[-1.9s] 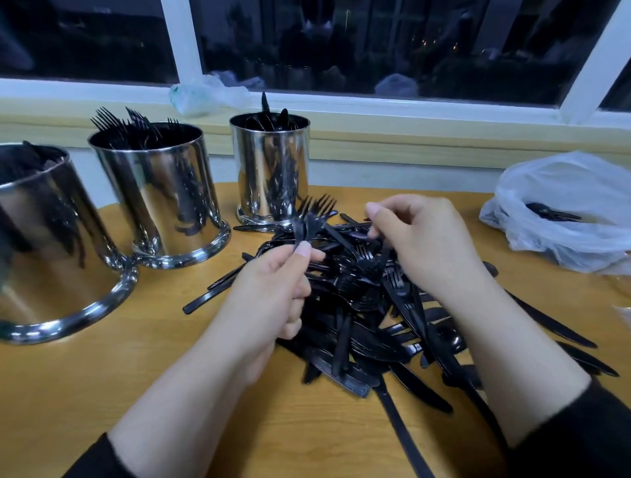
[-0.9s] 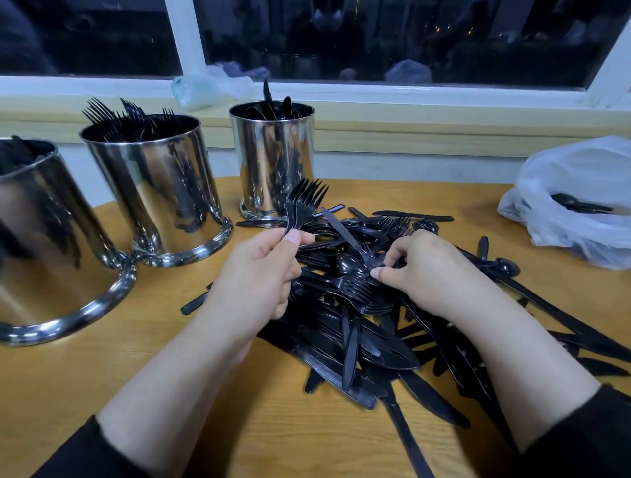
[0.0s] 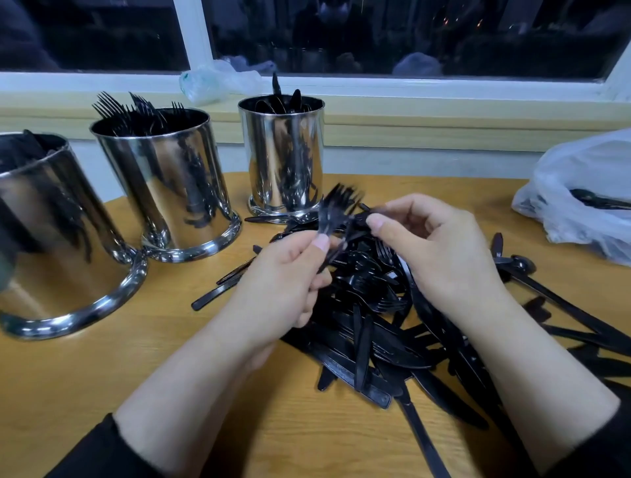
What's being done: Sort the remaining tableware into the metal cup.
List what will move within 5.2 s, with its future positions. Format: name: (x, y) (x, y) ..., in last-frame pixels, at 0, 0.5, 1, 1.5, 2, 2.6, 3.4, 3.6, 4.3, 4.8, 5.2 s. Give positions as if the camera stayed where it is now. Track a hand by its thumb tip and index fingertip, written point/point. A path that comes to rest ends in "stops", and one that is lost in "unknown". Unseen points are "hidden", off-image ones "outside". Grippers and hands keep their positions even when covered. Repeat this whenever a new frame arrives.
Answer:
bunch of black plastic forks: (329, 220) (299, 210) (294, 200) (338, 233) (297, 213) (290, 206) (302, 206) (324, 220) (360, 267) (351, 251) (362, 244)
black plastic fork: (347, 283) (333, 279) (339, 243) (353, 247) hidden hidden hidden hidden hidden hidden hidden
black plastic fork: hidden hidden (356, 286) (356, 286) (349, 282) (343, 280) (346, 269) (341, 269) hidden hidden hidden
left hand: (321, 234)/(347, 248) (293, 223)/(314, 239) (295, 212)/(316, 228) (334, 246)/(336, 270) (308, 227)/(314, 246) (302, 218)/(302, 240) (306, 224)/(316, 249) (329, 236)/(348, 256) (378, 297)/(379, 315) (356, 254)/(366, 296) (348, 248)/(363, 267)
right hand: (373, 217)/(375, 223) (357, 287)/(366, 278) (378, 234)/(370, 231) (386, 214)/(375, 221) (367, 298)/(364, 280) (365, 286)/(372, 287) (373, 227)/(372, 214) (362, 225)/(370, 223) (356, 224)/(351, 219) (363, 216)/(356, 231) (375, 208)/(366, 222)

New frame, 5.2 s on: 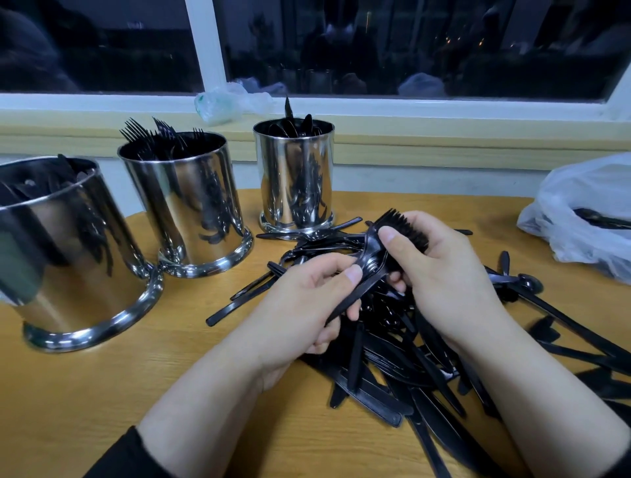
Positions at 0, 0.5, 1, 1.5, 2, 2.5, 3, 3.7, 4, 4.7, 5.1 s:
bunch of black plastic forks: (371, 262) (268, 143) (175, 98) (175, 135) stops
bunch of black plastic spoons: hidden hidden hidden hidden hidden hidden hidden (357, 268) (396, 284) (300, 240) (305, 233)
black plastic spoon: hidden hidden hidden hidden hidden (408, 340) (405, 340) (415, 309) (396, 310) hidden hidden
left hand: (358, 267)/(373, 285) (186, 205)/(214, 192) (113, 204)/(133, 197) (134, 209)/(156, 205) (301, 280)/(312, 286) (375, 330)/(347, 336) (369, 329)/(350, 337) (346, 291)/(369, 287) (371, 302)/(401, 323) (289, 252)/(315, 267) (290, 246)/(314, 265)
right hand: (384, 228)/(376, 242) (255, 66)/(258, 85) (127, 25)/(143, 31) (218, 110)/(221, 137) (426, 289)/(420, 315) (415, 326)/(417, 341) (402, 345)/(419, 361) (414, 300)/(424, 332) (400, 306)/(396, 322) (379, 252)/(370, 245) (362, 281)/(356, 255)

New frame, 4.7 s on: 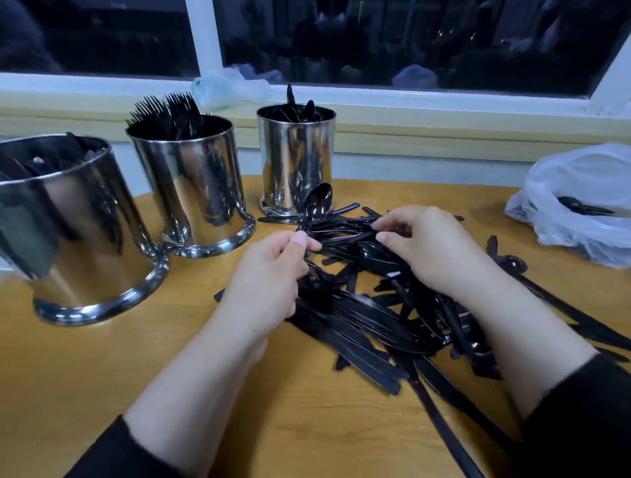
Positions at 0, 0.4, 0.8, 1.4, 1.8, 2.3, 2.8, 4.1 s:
bunch of black plastic spoons: (308, 219) (315, 213) (306, 213) (310, 217) (297, 211) (328, 230) (333, 249) (389, 245)
black plastic spoon: hidden hidden hidden (359, 254) (371, 218) (343, 244) (338, 249) hidden
left hand: (297, 231)/(321, 245) (299, 225)/(321, 243) (290, 222)/(313, 238) (295, 224)/(318, 241) (286, 221)/(308, 231) (317, 238)/(336, 256) (344, 256)/(347, 271) (401, 256)/(424, 284)
right hand: (379, 232)/(371, 227) (362, 261)/(356, 237) (381, 228)/(371, 223) (367, 264)/(365, 261) (401, 202)/(392, 191) (357, 223)/(364, 195) (347, 234)/(347, 226) (494, 336)/(484, 331)

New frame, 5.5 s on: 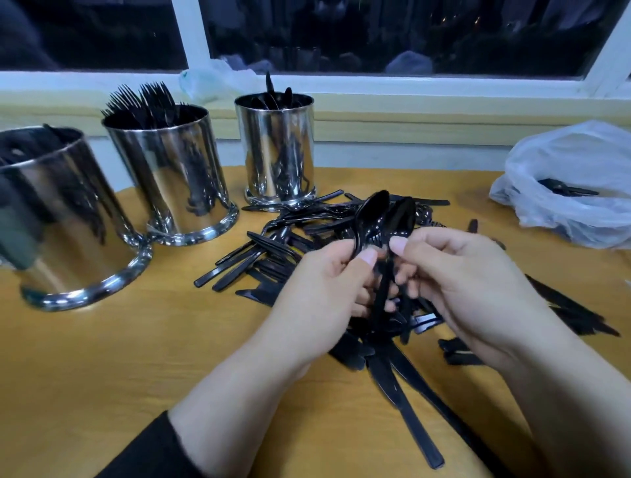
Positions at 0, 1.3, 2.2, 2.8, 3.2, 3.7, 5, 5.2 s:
bunch of black plastic spoons: (363, 232) (313, 193) (281, 99) stops
bundle of black plastic forks: hidden hidden hidden hidden (283, 253) (289, 252) (304, 213) (306, 210)
left hand: (370, 251)/(391, 265) (286, 201)/(300, 230) (207, 171)/(225, 170) (239, 223)/(250, 230) (258, 237)/(275, 221) (274, 246)/(283, 242) (298, 225)/(304, 245) (297, 223)/(306, 239)
right hand: (392, 243)/(401, 272) (308, 162)/(300, 158) (284, 77)/(300, 68) (359, 262)/(350, 260) (342, 284)/(318, 277) (340, 284)/(319, 281) (382, 218)/(387, 230) (384, 234)/(395, 241)

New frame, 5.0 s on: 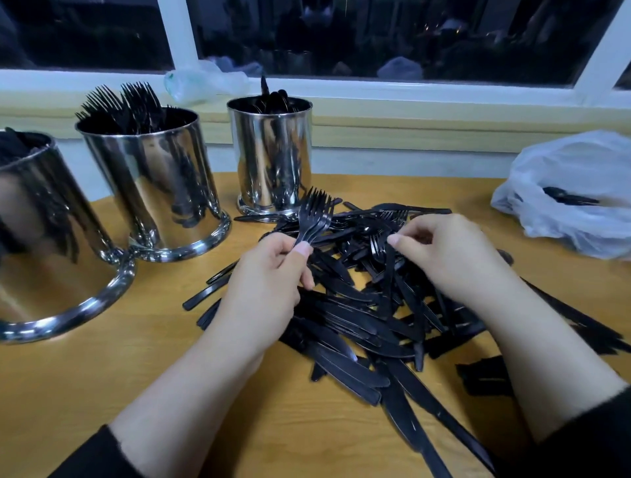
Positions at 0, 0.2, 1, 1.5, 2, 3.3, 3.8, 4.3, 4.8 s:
bundle of black plastic forks: (308, 229) (310, 225) (327, 234) (355, 223) (358, 223) (347, 223) (346, 217) (331, 219) (332, 223)
black plastic fork: hidden hidden (422, 300) (414, 305) (433, 246) hidden hidden hidden hidden
black plastic fork: hidden hidden hidden hidden hidden (420, 279) (410, 241) (346, 223) hidden
left hand: (301, 241)/(308, 263) (300, 239)/(310, 257) (319, 245)/(322, 270) (342, 238)/(360, 251) (345, 243)/(355, 247) (346, 236)/(361, 241) (348, 237)/(364, 243) (332, 231)/(348, 242) (337, 234)/(342, 252)
right hand: (391, 232)/(396, 245) (392, 249)/(404, 257) (407, 267)/(403, 250) (409, 258)/(415, 260) (457, 194)/(464, 188) (428, 265)/(424, 250) (412, 222)/(415, 216) (396, 241)/(403, 254) (382, 273)/(395, 277)

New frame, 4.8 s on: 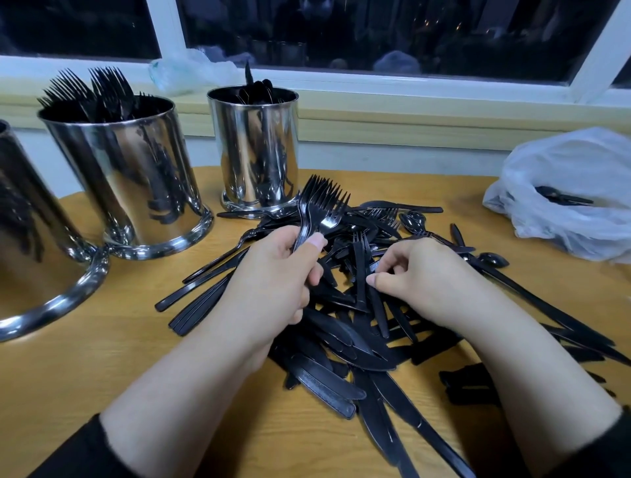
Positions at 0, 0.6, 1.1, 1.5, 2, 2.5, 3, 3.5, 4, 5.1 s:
bundle of black plastic forks: (313, 221) (289, 204) (305, 212) (323, 225) (323, 225) (334, 232) (346, 255) (358, 233) (199, 118) (103, 97)
black plastic fork: (373, 286) (382, 271) (347, 248) (332, 246) hidden hidden hidden hidden hidden hidden
left hand: (317, 233)/(323, 251) (285, 217)/(303, 226) (309, 227)/(325, 234) (335, 237)/(350, 263) (325, 234)/(335, 264) (347, 233)/(343, 291) (380, 285)/(345, 319) (339, 236)/(345, 280) (119, 184)/(161, 230) (47, 195)/(81, 204)
right hand: (366, 273)/(379, 278) (379, 260)/(389, 272) (345, 243)/(345, 261) (332, 254)/(349, 279) (355, 221)/(348, 226) (360, 216)/(362, 259) (354, 220)/(346, 238) (378, 201)/(371, 217) (209, 44)/(222, 88) (114, 33)/(145, 73)

